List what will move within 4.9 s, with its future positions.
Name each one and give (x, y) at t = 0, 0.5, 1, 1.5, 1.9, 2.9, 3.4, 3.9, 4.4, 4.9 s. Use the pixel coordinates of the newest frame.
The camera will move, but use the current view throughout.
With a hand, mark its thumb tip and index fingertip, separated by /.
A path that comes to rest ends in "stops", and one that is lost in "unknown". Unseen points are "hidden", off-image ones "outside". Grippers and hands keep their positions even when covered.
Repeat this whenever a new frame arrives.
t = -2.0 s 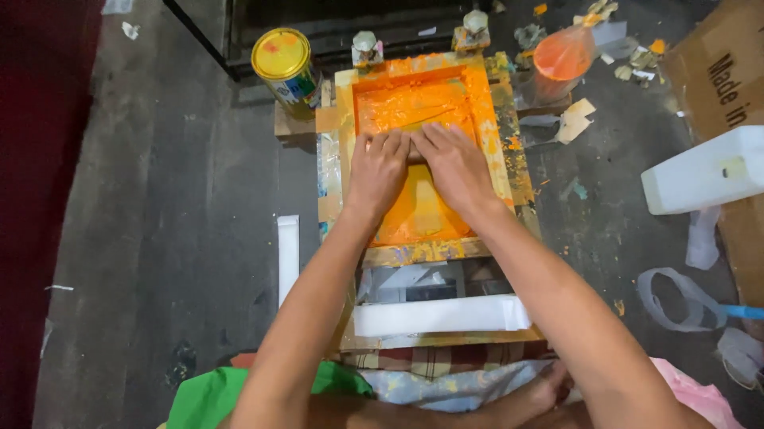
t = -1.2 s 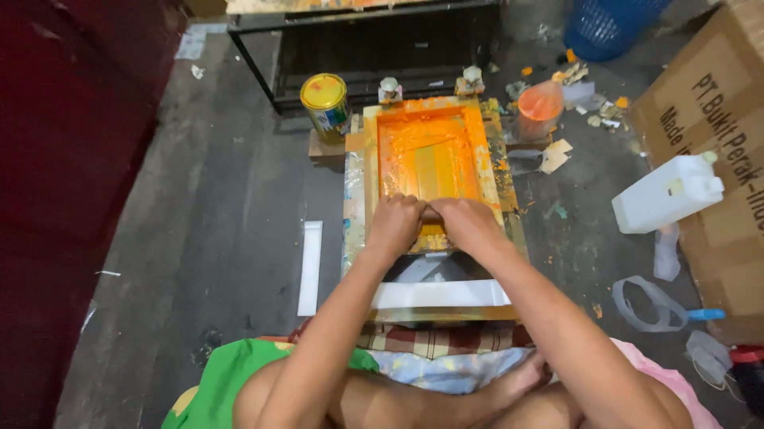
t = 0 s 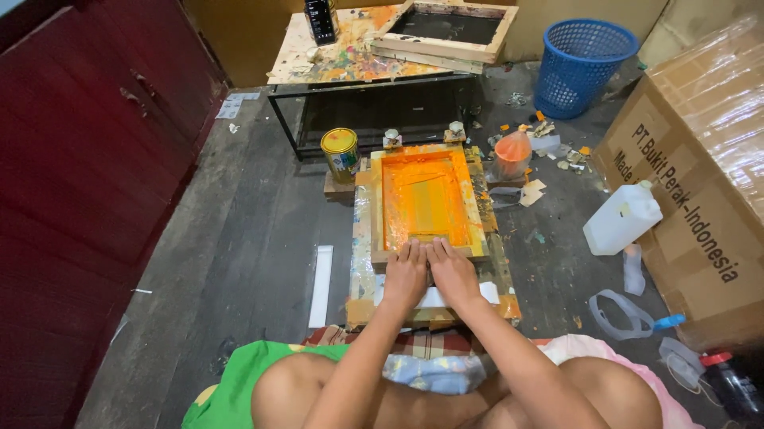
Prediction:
wooden squeegee: (426, 250) (425, 251) (424, 249) (425, 250) (424, 249) (422, 252) (421, 246) (419, 195) (416, 189) (420, 224)
left hand: (423, 263)/(424, 244) (425, 265)/(423, 243) (425, 266)/(422, 243) (421, 263)/(423, 243) (419, 255)/(423, 244) (417, 257)/(418, 248) (415, 253)/(416, 246) (412, 202)/(416, 194) (410, 194)/(411, 188) (407, 232)/(410, 232)
right hand: (438, 259)/(428, 244) (440, 263)/(428, 245) (440, 261)/(427, 245) (442, 261)/(427, 244) (441, 260)/(426, 244) (437, 249)/(432, 252) (440, 251)/(433, 247) (428, 196)/(425, 196) (424, 188)/(421, 187) (440, 226)/(427, 223)

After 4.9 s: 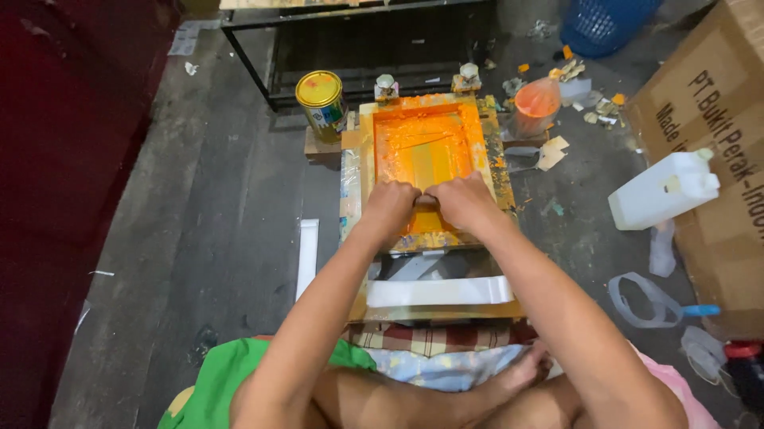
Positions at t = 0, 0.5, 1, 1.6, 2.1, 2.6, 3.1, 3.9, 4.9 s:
wooden squeegee: (424, 198) (427, 229) (430, 239) (428, 239) (426, 239) (427, 239) (426, 241) (427, 237) (424, 147)
wooden printing screen with orange ink: (426, 168) (425, 172) (427, 177) (426, 178) (426, 178) (426, 178) (426, 178) (426, 170) (426, 150)
left hand: (409, 206)/(412, 205) (407, 235)/(409, 229) (413, 236)/(417, 240) (420, 251)/(422, 233) (417, 254)/(423, 234) (416, 252)/(423, 234) (416, 252)/(423, 237) (418, 243)/(419, 234) (410, 150)/(413, 143)
right hand: (449, 204)/(433, 198) (451, 240)/(434, 225) (449, 244)/(438, 245) (438, 248)/(429, 239) (439, 248)/(430, 235) (442, 250)/(429, 234) (442, 251)/(428, 235) (448, 244)/(437, 236) (443, 148)/(431, 145)

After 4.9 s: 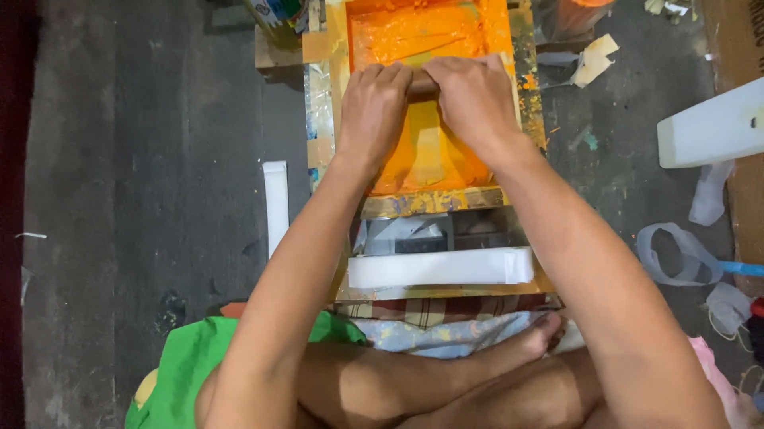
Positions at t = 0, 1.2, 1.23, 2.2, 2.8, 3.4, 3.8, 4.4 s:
wooden squeegee: (420, 82) (426, 196) (427, 197) (425, 226) (423, 222) (423, 219) (424, 219) (422, 207)
wooden printing screen with orange ink: (424, 86) (420, 123) (421, 124) (422, 136) (422, 136) (422, 136) (422, 136) (423, 121)
left hand: (402, 87)/(406, 75) (405, 200)/(407, 195) (406, 200)/(408, 195) (411, 237)/(420, 219) (409, 237)/(420, 218) (409, 235)/(420, 215) (412, 237)/(419, 212) (412, 231)/(418, 203)
right hand: (447, 83)/(430, 78) (453, 212)/(443, 202) (454, 213)/(443, 203) (445, 238)/(433, 220) (445, 234)/(431, 214) (445, 234)/(430, 214) (446, 234)/(432, 213) (447, 231)/(434, 198)

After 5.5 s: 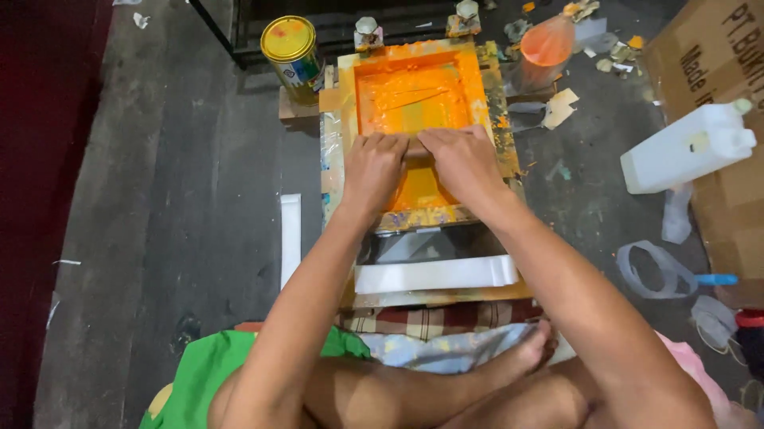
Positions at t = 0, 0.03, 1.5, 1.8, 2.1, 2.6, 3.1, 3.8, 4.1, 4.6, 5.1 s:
wooden squeegee: (414, 145) (413, 139) (420, 210) (422, 213) stops
wooden printing screen with orange ink: (418, 131) (418, 128) (416, 143) (419, 143) (420, 148) (421, 149) (421, 149) (421, 149) (421, 149) (421, 149) (420, 141)
left hand: (405, 151)/(403, 150) (404, 147)/(404, 143) (403, 216)/(401, 215) (404, 215)/(408, 214) (407, 220)/(411, 217) (411, 234)/(417, 215) stops
right hand: (440, 153)/(420, 139) (439, 148)/(419, 134) (451, 218)/(437, 220) (452, 224)/(436, 222) (446, 229)/(428, 214) (446, 237)/(428, 217) (445, 237)/(428, 214) stops

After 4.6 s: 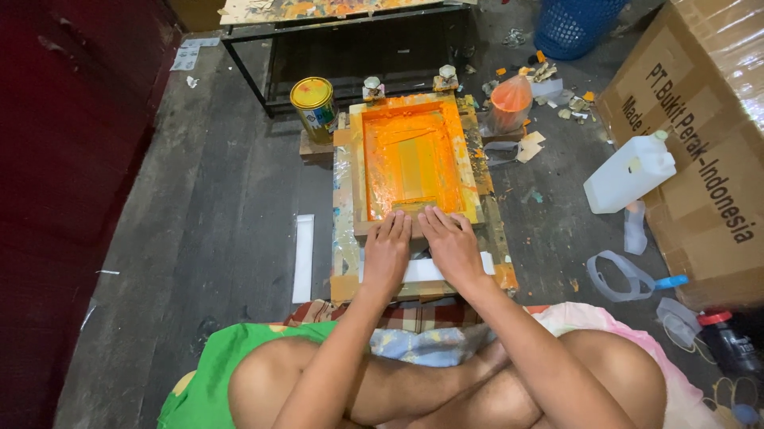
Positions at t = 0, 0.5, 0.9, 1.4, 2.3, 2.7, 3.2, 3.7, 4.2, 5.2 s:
wooden squeegee: (414, 220) (414, 218) (415, 219) (411, 180) (411, 163) (412, 207) (416, 219) stops
wooden printing screen with orange ink: (413, 162) (412, 157) (413, 153) (411, 145) (408, 147) (410, 158) (410, 164) stops
left hand: (404, 235)/(410, 217) (404, 234)/(409, 212) (406, 231)/(408, 215) (400, 187)/(407, 173) (397, 165)/(402, 169) (399, 211)/(399, 215) (401, 223)/(403, 227) (405, 233)/(411, 220) (404, 235)/(411, 219) (408, 239)/(411, 219)
right hand: (432, 237)/(419, 215) (430, 234)/(418, 212) (430, 226)/(421, 213) (425, 181)/(413, 169) (428, 164)/(416, 162) (440, 210)/(423, 207) (442, 228)/(425, 215) (429, 236)/(420, 215) (434, 238)/(420, 216) (437, 237)/(422, 216)

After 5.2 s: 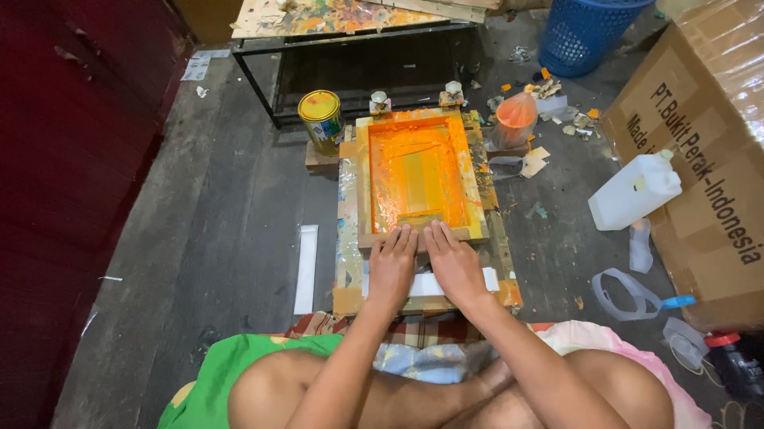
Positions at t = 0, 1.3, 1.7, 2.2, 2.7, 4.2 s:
wooden squeegee: (420, 232) (422, 232) (425, 222) (413, 158) (416, 167) (420, 236)
wooden printing screen with orange ink: (418, 175) (421, 167) (418, 161) (417, 158) (416, 160) (418, 177)
left hand: (412, 250)/(415, 231) (413, 246)/(416, 229) (412, 232)/(413, 227) (403, 165)/(407, 153) (407, 171)/(406, 167) (413, 243)/(416, 231)
right hand: (441, 249)/(427, 228) (439, 240)/(433, 229) (442, 230)/(441, 226) (427, 158)/(415, 149) (430, 169)/(422, 163) (439, 249)/(424, 233)

